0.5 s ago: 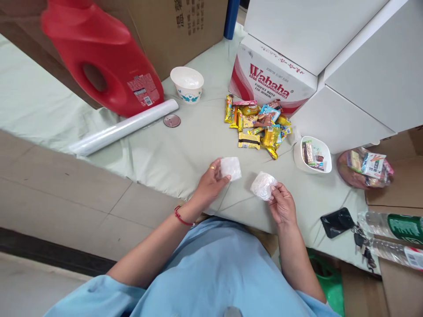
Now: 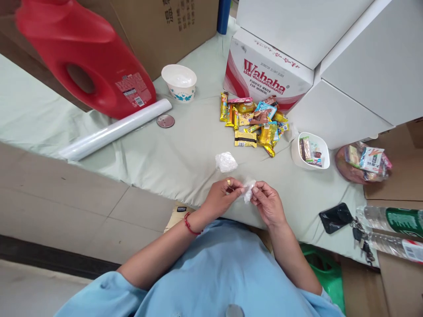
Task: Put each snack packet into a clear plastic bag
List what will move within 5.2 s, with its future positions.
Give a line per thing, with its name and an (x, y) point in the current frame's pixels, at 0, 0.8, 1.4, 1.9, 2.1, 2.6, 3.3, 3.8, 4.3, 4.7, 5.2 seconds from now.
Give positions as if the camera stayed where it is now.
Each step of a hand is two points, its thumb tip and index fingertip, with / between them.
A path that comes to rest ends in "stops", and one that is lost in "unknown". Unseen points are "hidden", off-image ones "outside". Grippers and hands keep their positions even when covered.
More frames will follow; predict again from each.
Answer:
clear plastic bag: (249, 190) (193, 190) (201, 188) (201, 188) (205, 184) (223, 179) (200, 172) (198, 172) (223, 200) (225, 198) (227, 199)
folded clear plastic bag: (226, 161) (229, 157) (291, 134) stops
white paper bowl with blue pattern: (179, 83) (179, 83) (179, 83) (179, 83) (179, 83) (179, 83) (175, 79) (229, 155) (233, 167) (231, 169) (234, 175)
crumpled bunch of plastic bags: (179, 77) (179, 77) (179, 77) (179, 77) (179, 77) (179, 77) (179, 77) (230, 152) (229, 167) (225, 171) (232, 171)
left hand: (245, 189)/(244, 192) (192, 193)/(187, 192) (203, 189)/(194, 193) (202, 191)/(194, 191) (205, 190)/(198, 187) (215, 188)/(212, 187) (193, 180)/(195, 179) (192, 182)/(195, 182) (214, 202)/(218, 208) (218, 194)/(224, 198) (216, 196)/(223, 199)
right hand: (253, 189)/(253, 192) (233, 165)/(230, 165) (300, 160)/(302, 160) (304, 160)/(305, 158) (284, 161)/(283, 161) (230, 183)/(231, 185) (198, 103)/(191, 89) (228, 170)/(224, 170) (234, 168)/(228, 159) (228, 175)/(227, 171) (238, 176)/(232, 164)

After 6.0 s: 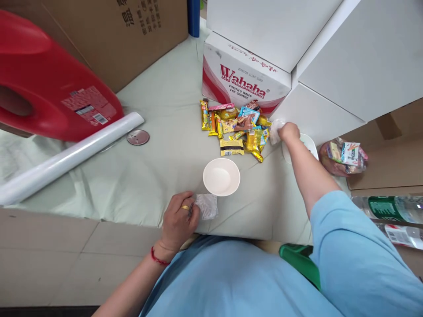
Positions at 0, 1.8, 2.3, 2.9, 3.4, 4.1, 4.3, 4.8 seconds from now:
clear plastic bag: (206, 206) (204, 201) (204, 201) (210, 194) (227, 194) (236, 197) (232, 198) (234, 191)
plastic-covered reddish bowl of snacks: (344, 157) (344, 157) (343, 148) (345, 144) stops
left hand: (194, 203)/(198, 203) (195, 200)/(195, 200) (195, 199)/(193, 200) (197, 191)/(191, 194) (221, 200)/(211, 196) (237, 221)/(225, 200) (225, 204)/(217, 193) (224, 208)/(235, 199)

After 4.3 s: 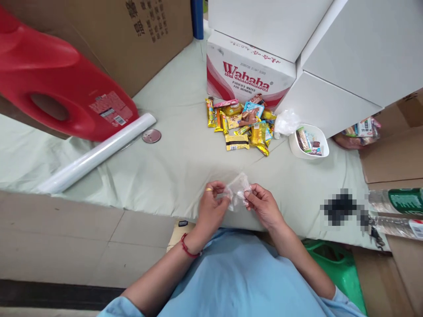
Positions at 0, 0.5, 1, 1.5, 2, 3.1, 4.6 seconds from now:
clear plastic bag: (237, 189) (239, 182) (235, 184) (236, 182) (234, 180) (239, 186) (236, 192)
left hand: (231, 194)/(223, 184) (230, 198)/(240, 189) (213, 175)/(210, 179) (204, 171)/(194, 172) (212, 190)/(220, 192) (223, 199)/(221, 201) (217, 181)/(221, 165)
right hand: (245, 191)/(247, 193) (252, 190)/(253, 195) (255, 194)/(256, 194) (268, 201)/(268, 204) (267, 177)/(268, 177) (255, 180)/(255, 185) (257, 181)/(254, 172)

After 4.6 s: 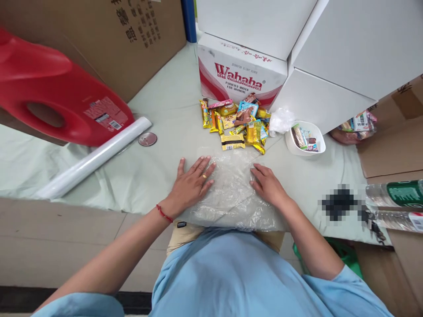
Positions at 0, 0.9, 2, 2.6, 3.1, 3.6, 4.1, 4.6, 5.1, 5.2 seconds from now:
clear plastic bag: (233, 191) (233, 192) (229, 191) (231, 181) (227, 174) (229, 176) (217, 179) (228, 184) stops
brown snack packet: (244, 116) (230, 147) (230, 186) (230, 185) (230, 185) (232, 184) (226, 182) (230, 184) stops
left hand: (213, 181)/(217, 165) (210, 181)/(213, 164) (192, 193)/(201, 173) (194, 193)/(198, 196) (169, 188)/(173, 176) (227, 194)/(236, 187) (225, 194)/(229, 197) unknown
right hand: (253, 179)/(250, 171) (242, 151)/(236, 151) (243, 203)/(236, 187) (262, 200)/(256, 203) (255, 166)/(250, 163) (231, 160)/(230, 159) (233, 193)/(225, 192) (234, 206)/(221, 203) stops

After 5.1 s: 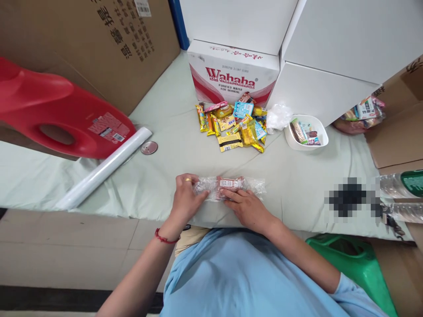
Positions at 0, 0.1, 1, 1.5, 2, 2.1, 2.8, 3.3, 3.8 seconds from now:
clear plastic bag: (230, 187) (228, 187) (241, 183) (241, 186) (236, 176) (235, 176) (333, 115) (308, 126) hidden
brown snack packet: (231, 187) (229, 186) (234, 183) (233, 184) (232, 176) (230, 177) (333, 115) (308, 126) hidden
left hand: (207, 187)/(198, 185) (205, 190)/(196, 182) (234, 186)/(239, 183) (238, 200)/(243, 190) (210, 209)/(214, 197) (195, 201)/(196, 196) (198, 192)/(200, 189) stops
right hand: (232, 207)/(222, 205) (232, 207)/(222, 205) (249, 202)/(237, 197) (256, 182)/(260, 185) (211, 186)/(217, 180) (212, 192)/(217, 179) (332, 117)/(343, 112) (314, 117)/(313, 116) (291, 116)/(290, 115)

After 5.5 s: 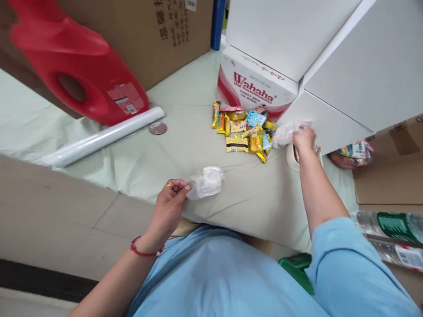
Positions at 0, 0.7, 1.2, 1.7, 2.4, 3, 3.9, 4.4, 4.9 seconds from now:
clear plastic bag: (206, 182) (200, 191) (187, 193) (177, 202) (188, 190) (210, 192) (211, 189) (220, 195) (221, 201)
small crumpled clear plastic bag: hidden (230, 173) (346, 120) hidden hidden hidden hidden hidden hidden
left hand: (192, 184)/(185, 183) (182, 182)/(179, 184) (180, 183)/(175, 182) (168, 201)/(168, 193) (184, 189)/(181, 187) (200, 195)/(193, 198) (209, 180)/(208, 187) (216, 185)/(212, 200) (209, 187)/(201, 187)

